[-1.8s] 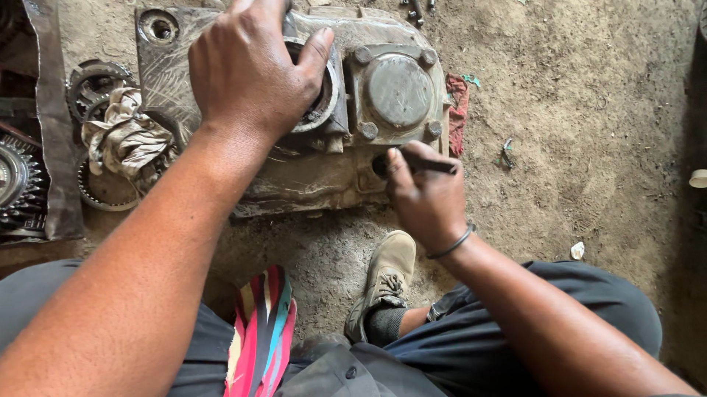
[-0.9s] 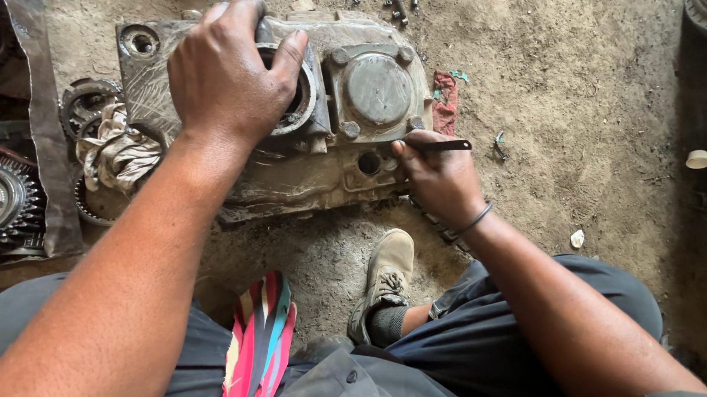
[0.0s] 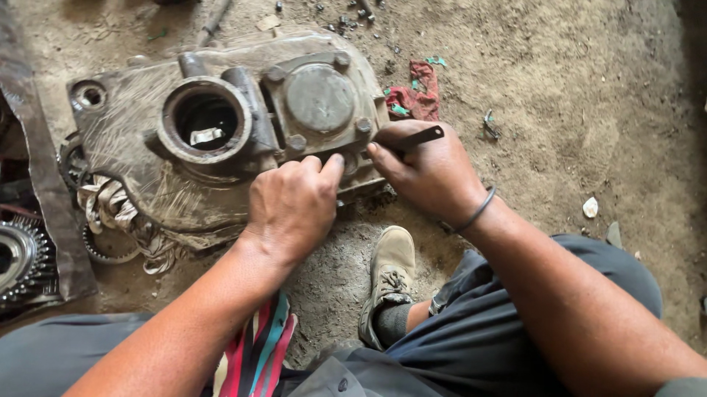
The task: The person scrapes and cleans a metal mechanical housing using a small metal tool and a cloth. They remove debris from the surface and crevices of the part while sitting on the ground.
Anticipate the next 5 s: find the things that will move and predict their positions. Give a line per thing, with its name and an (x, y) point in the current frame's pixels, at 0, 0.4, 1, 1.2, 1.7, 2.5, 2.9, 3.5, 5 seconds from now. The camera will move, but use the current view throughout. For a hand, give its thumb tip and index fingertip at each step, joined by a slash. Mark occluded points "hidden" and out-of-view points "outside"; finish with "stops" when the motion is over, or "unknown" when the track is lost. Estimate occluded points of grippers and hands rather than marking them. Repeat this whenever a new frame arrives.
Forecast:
thin black metal scraper blade: (395, 142) (384, 140) (392, 129) (385, 133) (383, 134) (375, 140) (385, 136) (382, 135) (368, 134)
left hand: (324, 172)/(332, 165) (343, 160)/(336, 169) (321, 159)/(325, 166) (315, 159)/(318, 166) (316, 200)/(314, 200) (333, 233)/(319, 227) (334, 207)/(322, 196) (337, 199)/(316, 188) (318, 199)/(304, 194)
right hand: (373, 149)/(376, 147) (366, 141)/(369, 142) (376, 133)/(371, 136) (374, 137)/(371, 134) (361, 148)/(362, 140) (354, 146)/(361, 149) (352, 140)/(360, 154) (363, 142)/(368, 143) (350, 149)/(352, 156)

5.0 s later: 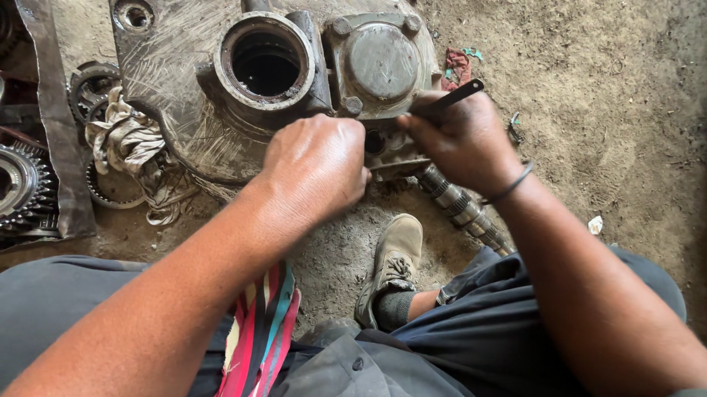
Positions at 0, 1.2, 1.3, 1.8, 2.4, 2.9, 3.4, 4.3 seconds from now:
thin black metal scraper blade: (422, 109) (421, 116) (424, 128) (419, 124) (410, 143) (420, 129) (401, 147) (429, 130)
left hand: (354, 170)/(339, 163) (338, 133)/(329, 134) (329, 78)/(319, 77) (329, 48)/(286, 11) (325, 54)/(285, 19) (326, 59)/(284, 21) (328, 59)/(290, 21) (329, 51)/(296, 22)
right hand: (398, 123)/(398, 131) (394, 117)/(397, 129) (395, 115)/(401, 127) (391, 121)/(396, 127) (386, 130)/(391, 128) (385, 129)/(387, 126) (382, 137)/(390, 141) (390, 125)/(398, 123)

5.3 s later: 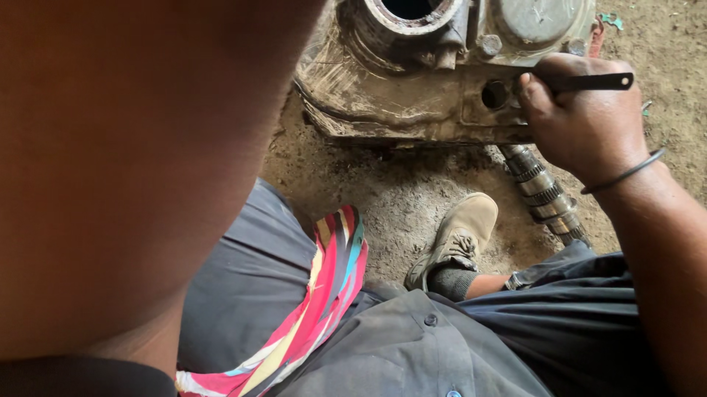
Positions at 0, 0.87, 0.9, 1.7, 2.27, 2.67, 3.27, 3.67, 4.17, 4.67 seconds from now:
thin black metal scraper blade: (572, 83) (574, 109) (571, 111) (539, 119) (558, 124) (552, 133) (554, 125) (569, 115) (568, 121) (570, 125)
left hand: (319, 17)/(288, 27) (495, 5)/outside (495, 6)/outside (476, 26)/outside (475, 26)/outside (478, 23)/outside (477, 22)/outside (475, 22)/outside (478, 21)/outside (475, 24)/outside
right hand: (523, 76)/(528, 82) (529, 96)/(536, 94) (528, 95)/(533, 96) (516, 107)/(521, 116) (519, 119)/(516, 130) (516, 121)/(523, 138) (520, 113)/(520, 125) (524, 109)/(518, 116) (522, 114)/(523, 124) (520, 119)/(527, 128)

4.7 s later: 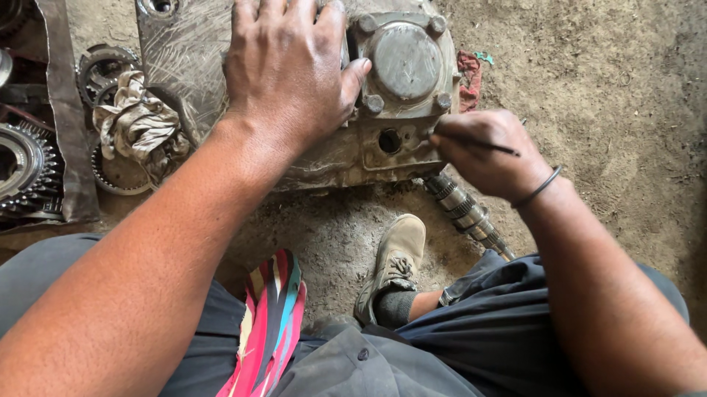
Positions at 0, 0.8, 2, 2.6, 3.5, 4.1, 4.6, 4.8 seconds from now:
thin black metal scraper blade: (473, 142) (469, 135) (470, 140) (488, 121) (461, 146) (454, 152) (461, 143) (477, 135)
left hand: (364, 60)/(330, 5) (358, 59)/(333, 6) (359, 58)/(330, 8) (361, 56)/(332, 13) (358, 57)/(323, 4) (355, 63)/(321, 8) (353, 64)/(317, 19) (352, 66)/(317, 19)
right hand: (428, 142)/(437, 150) (426, 139)/(429, 141) (432, 134)/(444, 142) (440, 121)/(452, 131) (431, 147)/(424, 136) (442, 156)/(440, 145) (442, 144)/(448, 150) (441, 141)/(442, 150)

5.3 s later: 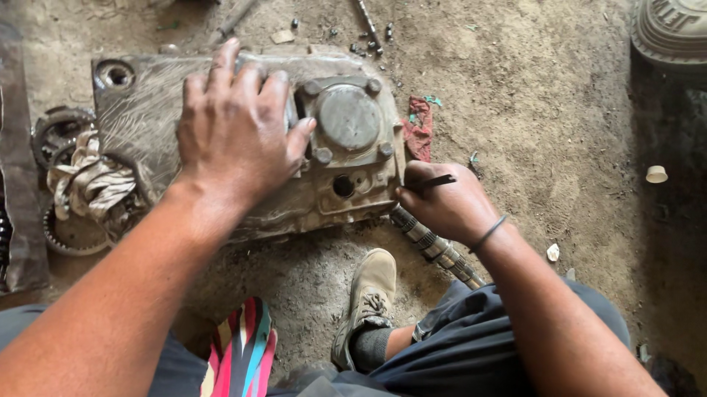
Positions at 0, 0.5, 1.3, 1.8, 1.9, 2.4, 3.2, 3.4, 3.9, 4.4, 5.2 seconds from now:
thin black metal scraper blade: (426, 183) (418, 171) (408, 195) (426, 176) (420, 182) (420, 163) (421, 145) (411, 159) (423, 153) (445, 118) (444, 167)
left hand: (306, 125)/(272, 84) (305, 126)/(272, 79) (300, 125)/(266, 81) (305, 119)/(271, 77) (304, 119)/(269, 78) (309, 111)/(276, 71) (306, 112)/(269, 76) (304, 112)/(269, 82) (306, 113)/(270, 77) (310, 109)/(273, 73) (312, 110)/(274, 72)
right hand: (399, 193)/(405, 187) (391, 188)/(399, 188) (397, 206)/(402, 202) (395, 188)/(395, 182) (398, 193)/(397, 188) (398, 176)/(413, 180) (395, 172)/(405, 176) (389, 187)/(393, 186) (397, 175)/(397, 171) (413, 141)/(413, 141) (409, 170)/(414, 168)

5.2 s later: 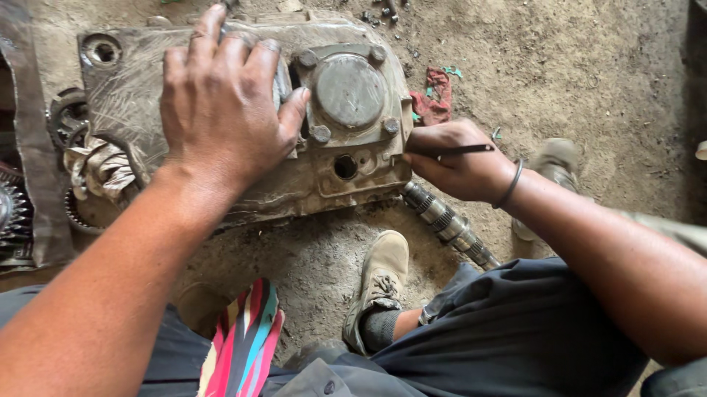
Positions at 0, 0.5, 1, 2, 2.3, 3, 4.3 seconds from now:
thin black metal scraper blade: (447, 150) (447, 151) (442, 148) (447, 129) stops
right hand: (409, 153)/(415, 152) (419, 145)/(429, 150) (403, 149)/(415, 155) (407, 134)/(423, 143) (409, 132)/(417, 139) (404, 133)/(420, 138) (409, 128)/(419, 139)

